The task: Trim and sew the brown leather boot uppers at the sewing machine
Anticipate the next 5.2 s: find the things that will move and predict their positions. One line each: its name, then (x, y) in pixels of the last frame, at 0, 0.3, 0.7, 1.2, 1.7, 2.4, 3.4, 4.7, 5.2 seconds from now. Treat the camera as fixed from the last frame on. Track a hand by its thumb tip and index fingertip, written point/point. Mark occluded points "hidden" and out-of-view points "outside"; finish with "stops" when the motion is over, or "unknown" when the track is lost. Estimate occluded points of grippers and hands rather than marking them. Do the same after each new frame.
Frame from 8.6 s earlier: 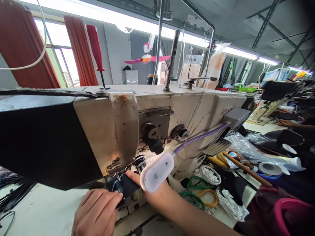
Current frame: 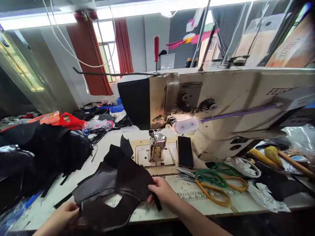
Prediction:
brown leather boot upper with black lining: (114, 187) (113, 195) (116, 195) (121, 193) (124, 195) (126, 192) stops
scissors with green and yellow handles: (205, 183) (205, 183) (205, 183) (207, 181) outside outside outside outside outside
right hand: (147, 188)/(146, 188) (148, 223)/(149, 224) (185, 208)/(184, 216) (217, 185)/(207, 173) outside outside outside outside outside

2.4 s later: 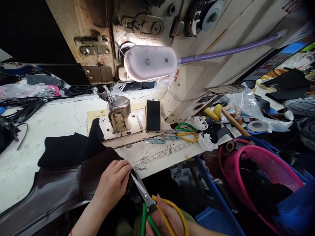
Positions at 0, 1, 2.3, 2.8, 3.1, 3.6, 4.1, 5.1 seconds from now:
brown leather boot upper with black lining: (73, 180) (75, 177) (70, 182) (77, 177) (76, 175) (73, 178) (72, 182) (68, 192)
scissors with green and yellow handles: (153, 208) (153, 207) (147, 208) (143, 210) (140, 205) (136, 193) (134, 183) (124, 158)
left hand: (129, 170)/(133, 169) (133, 180)/(133, 185) (129, 184)/(121, 183) (125, 181)/(126, 185) (125, 182)/(126, 187) (120, 184)/(123, 193) (120, 192)/(121, 204) (95, 204)/(116, 190)
right hand: (160, 191)/outside (160, 191)/(155, 234) (150, 191)/outside (146, 197)/outside (143, 192)/(137, 233) (142, 183)/(131, 219) (135, 173)/(131, 207) (124, 171)/(127, 164)

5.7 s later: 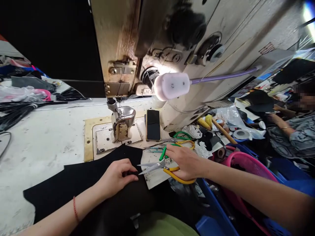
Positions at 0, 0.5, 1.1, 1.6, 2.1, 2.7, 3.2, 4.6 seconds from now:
brown leather boot upper with black lining: (101, 193) (96, 198) (94, 203) (95, 202) (92, 206) (84, 210) (81, 212) (87, 223)
scissors with green and yellow handles: (164, 165) (163, 163) (161, 162) (159, 163) (150, 170) (139, 178) (139, 177) (132, 172)
left hand: (136, 177)/(136, 175) (134, 172)/(134, 175) (133, 171)/(133, 175) (134, 170)/(133, 175) (133, 170)/(132, 174) (129, 165)/(128, 168) (127, 163)/(125, 166) (105, 197)/(104, 192)
right hand: (169, 168)/(170, 161) (172, 159)/(171, 157) (168, 159)/(168, 156) (163, 160)/(164, 158) (153, 170)/(154, 165) (148, 175)/(145, 170) (145, 173)/(143, 169) (140, 164)/(138, 164)

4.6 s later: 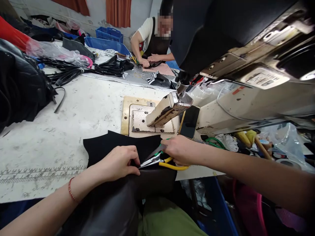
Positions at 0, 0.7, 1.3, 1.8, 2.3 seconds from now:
brown leather boot upper with black lining: (123, 187) (118, 190) (114, 188) (110, 189) (106, 191)
scissors with green and yellow handles: (161, 159) (158, 160) (153, 162) (138, 166) (127, 170)
left hand: (139, 172)/(137, 167) (138, 169)/(133, 170) (137, 163)/(132, 165) (134, 153)/(127, 155) (133, 150)/(126, 152)
right hand: (173, 155)/(169, 154) (163, 151)/(163, 153) (162, 155)/(162, 156) (148, 155)/(146, 157) (140, 164)/(140, 167)

